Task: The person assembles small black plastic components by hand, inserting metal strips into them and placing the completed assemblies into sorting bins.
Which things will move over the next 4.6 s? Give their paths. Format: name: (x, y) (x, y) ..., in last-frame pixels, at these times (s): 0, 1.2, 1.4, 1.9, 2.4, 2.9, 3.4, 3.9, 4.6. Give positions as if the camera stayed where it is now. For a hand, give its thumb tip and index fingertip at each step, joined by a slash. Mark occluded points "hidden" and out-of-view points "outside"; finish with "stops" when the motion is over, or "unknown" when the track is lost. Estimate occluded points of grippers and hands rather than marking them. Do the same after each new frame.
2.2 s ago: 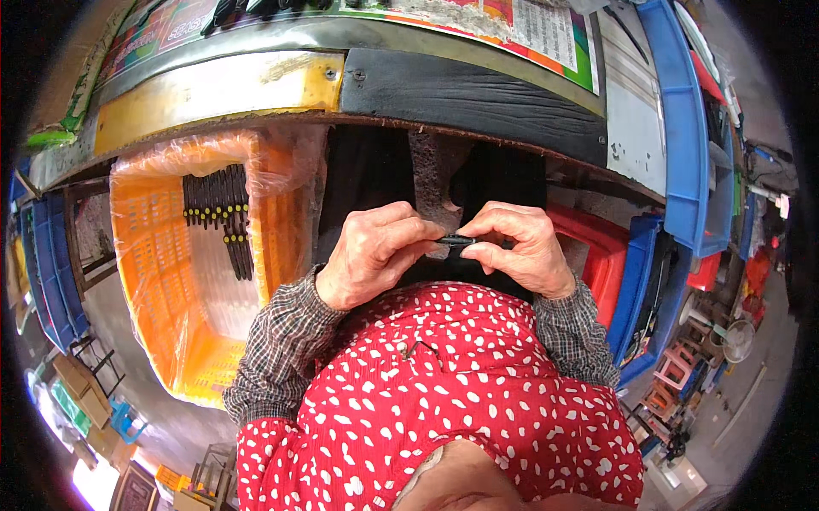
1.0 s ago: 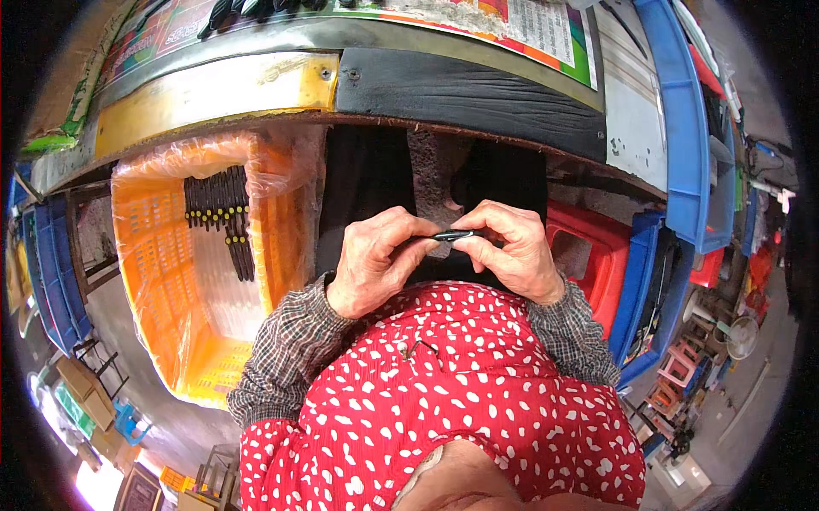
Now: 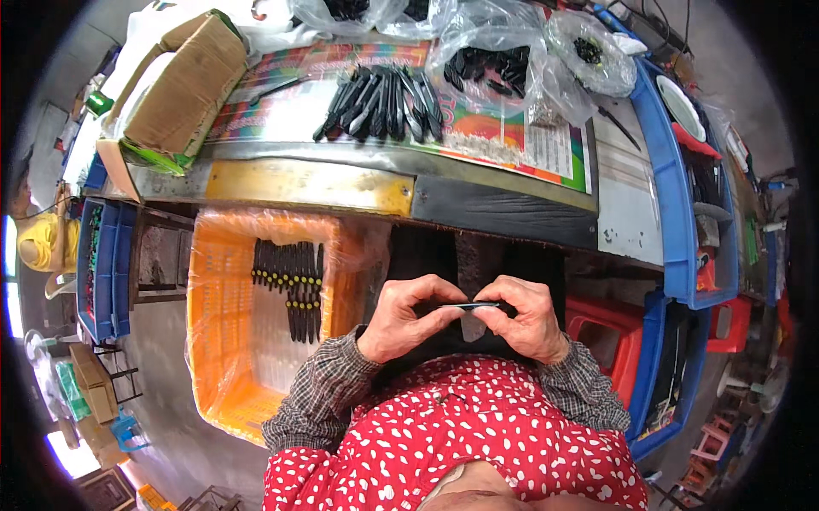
black plastic tweezer assembly: (278, 89) (278, 89) (278, 89) (288, 90) (291, 74) (399, 175) (498, 282) (504, 298) (497, 300)
small black plastic clip: hidden hidden hidden hidden hidden hidden (540, 267) (523, 294) (513, 297)
left hand: (458, 312)/(457, 299) (406, 88)/(400, 54) (388, 77)/(382, 54) (274, 95)/(273, 92) (284, 95)/(282, 90) (382, 200)/(383, 188) (472, 294)/(476, 278) (476, 308)/(487, 294) (472, 308)/(484, 295)
right hand: (480, 312)/(481, 302) (497, 253)/(496, 238) (501, 251)/(498, 239) (522, 209)/(520, 202) (503, 88)/(508, 85) (514, 132)/(517, 119) (536, 280)/(539, 259) (521, 304)/(517, 289) (512, 304)/(508, 293)

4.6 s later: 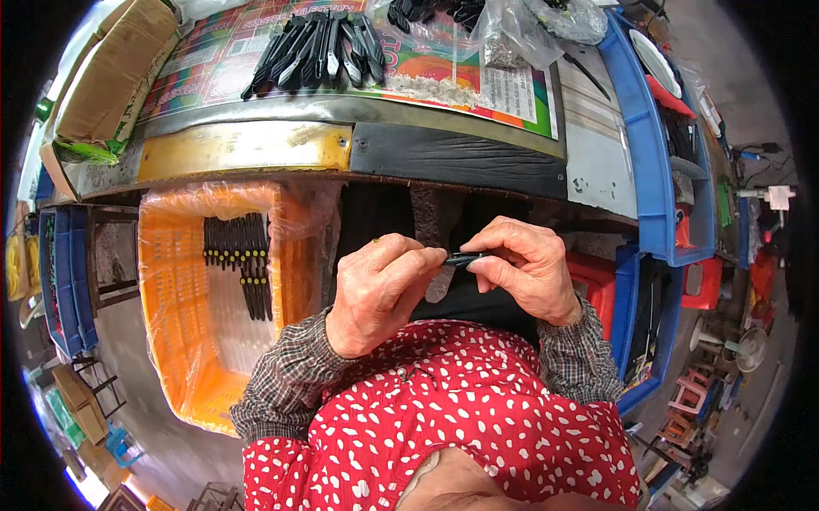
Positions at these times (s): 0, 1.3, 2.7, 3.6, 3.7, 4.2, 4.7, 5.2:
left hand: (428, 270)/(440, 254) (430, 276)/(435, 261) (327, 36)/(323, 17) (645, 94)/(651, 91) (668, 115)/(678, 111) (679, 128)/(691, 133) (678, 132)/(689, 136) (678, 138)/(680, 139)
right hand: (473, 263)/(467, 250) (460, 273)/(461, 260) (681, 175)/(682, 171) (690, 150)/(698, 154) (699, 158)/(705, 156) (699, 196)/(703, 192) stops

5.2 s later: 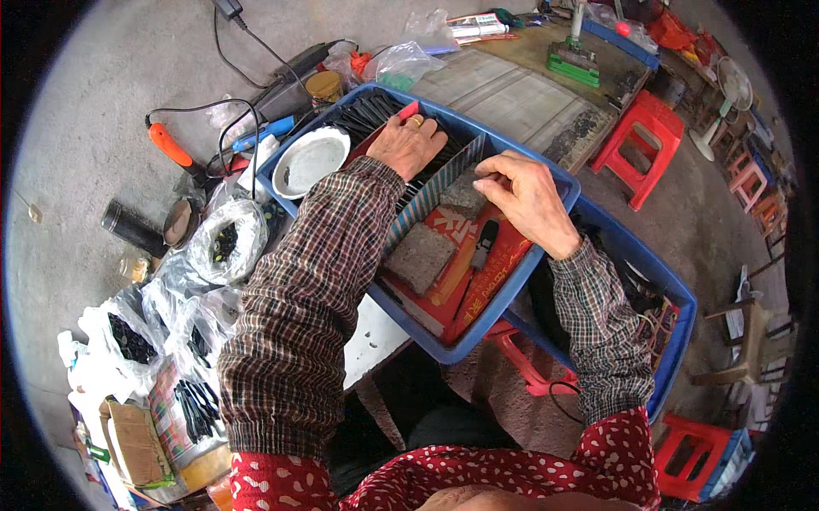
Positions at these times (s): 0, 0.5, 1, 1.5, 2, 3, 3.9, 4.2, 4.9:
bunch of black plastic strips: hidden hidden hidden (389, 153) (342, 348) (314, 443) (318, 439) (326, 443) (324, 447)
tapered black plastic strip: hidden hidden hidden hidden hidden (323, 436) (334, 434) (334, 402) (352, 410)
left hand: (427, 148)/(433, 139) (410, 151)/(411, 144) (395, 158)/(393, 148) (404, 187)/(403, 167) (358, 358)/(367, 352) (329, 450)/(333, 441) (331, 443)/(335, 434) (343, 449)/(345, 440) (341, 453)/(342, 444)
right hand: (480, 185)/(486, 176) (482, 184)/(488, 178) (486, 182)/(490, 175) (488, 176)/(489, 170) (372, 319)/(371, 304) (320, 420)/(324, 418) (321, 408)/(326, 413) (327, 410)/(328, 411) (335, 422)/(339, 420)

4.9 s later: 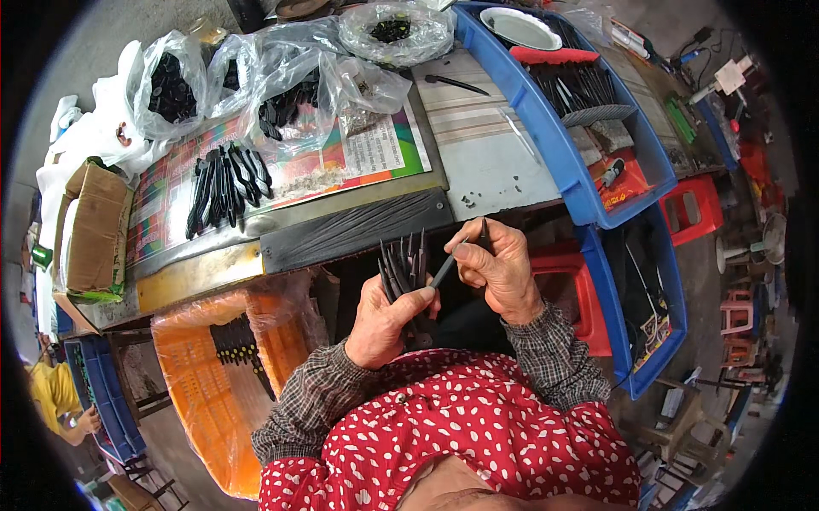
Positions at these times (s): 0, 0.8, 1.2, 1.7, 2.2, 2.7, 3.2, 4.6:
bunch of black plastic strips: (406, 281) (401, 277) (404, 277) (399, 275) (399, 277) (395, 278) (410, 285) (405, 310)
tapered black plastic strip: (485, 239) (482, 235) (483, 235) (463, 246) (457, 250) (456, 249) (456, 281) (435, 299)
tapered black plastic strip: (444, 270) (439, 265) (440, 263) (437, 256) (437, 257) (430, 265) (452, 285) (429, 299)
left hand: (430, 294)/(432, 284) (430, 288)/(427, 282) (433, 285)/(430, 279) (427, 284)/(429, 274) (423, 285)/(427, 275) (421, 287)/(423, 277) (441, 303)/(437, 285) (428, 325)/(427, 317)
right hand: (452, 248)/(453, 249) (448, 240)/(460, 246) (449, 234)/(459, 247) (429, 256)/(429, 249) (424, 259)/(424, 253) (429, 253)/(423, 248) (479, 235)/(440, 245) (446, 271)/(446, 271)

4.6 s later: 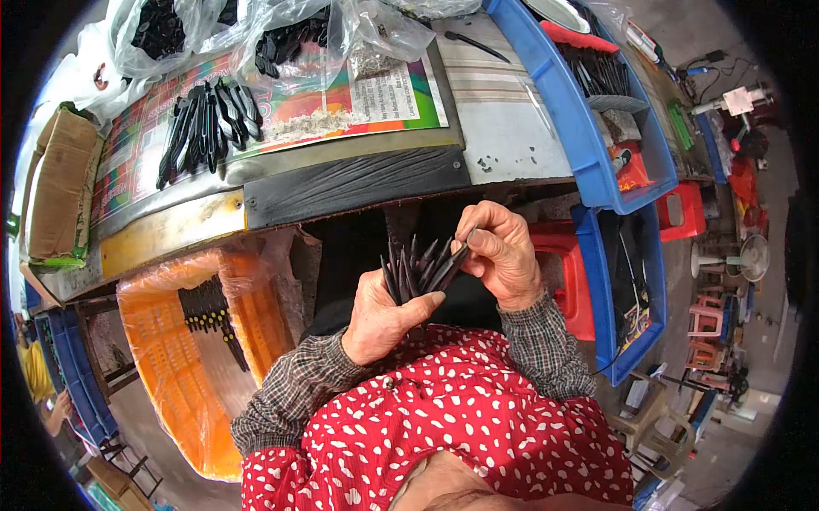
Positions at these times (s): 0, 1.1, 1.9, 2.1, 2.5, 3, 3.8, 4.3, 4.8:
bunch of black plastic strips: (411, 281) (405, 264) (395, 260) (393, 256) (392, 253) (392, 250) (378, 253) (385, 248) (390, 246)
tapered black plastic strip: (453, 267) (448, 247) (462, 245) (460, 241) (459, 237) (460, 235) (498, 69) (483, 75) (489, 72)
tapered black plastic strip: (445, 267) (442, 247) (452, 245) (451, 240) (449, 235) (450, 234) (491, 74) (477, 77) (486, 83)
left hand: (437, 299)/(435, 290) (430, 285)/(432, 271) (429, 278)/(432, 261) (427, 273)/(431, 261) (426, 269)/(432, 255) (425, 268)/(431, 252) (411, 265)/(416, 246) (415, 267)/(422, 250) (419, 267)/(425, 249)
right hand: (469, 234)/(467, 236) (446, 243)/(440, 239) (454, 240)/(452, 234) (454, 238)/(452, 226) (444, 244)/(440, 232) (453, 235)/(451, 223) (504, 71)/(504, 67) (494, 88)/(497, 78) (502, 101)/(508, 90)

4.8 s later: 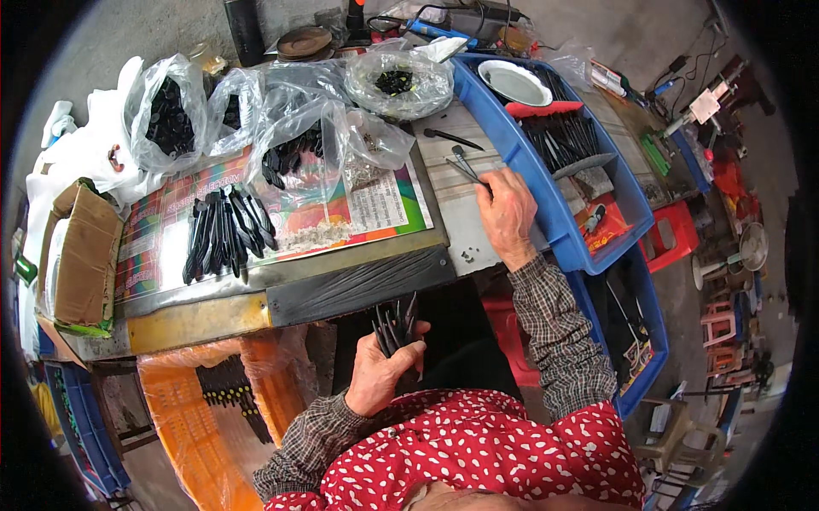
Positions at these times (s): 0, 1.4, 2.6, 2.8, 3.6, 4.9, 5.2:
bunch of black plastic strips: (395, 332) (428, 332) (544, 308) (541, 313) (466, 294) (425, 325) (424, 342)
tapered black plastic strip: hidden (471, 317) (598, 315) (598, 319) (548, 320) (460, 197) (460, 197)
tapered black plastic strip: hidden hidden hidden hidden hidden (447, 306) (460, 324)
left hand: (421, 347)/(425, 331) (454, 342)/(457, 337) (564, 330)/(564, 324) (559, 336)/(560, 329) (497, 314)/(498, 308) (455, 339)/(462, 320) (453, 356)/(460, 338)
right hand: (480, 187)/(484, 176) (473, 303)/(464, 300) (607, 286)/(591, 287) (609, 294)/(590, 290) (557, 297)/(557, 294) (456, 293)/(446, 289) (473, 306)/(471, 303)

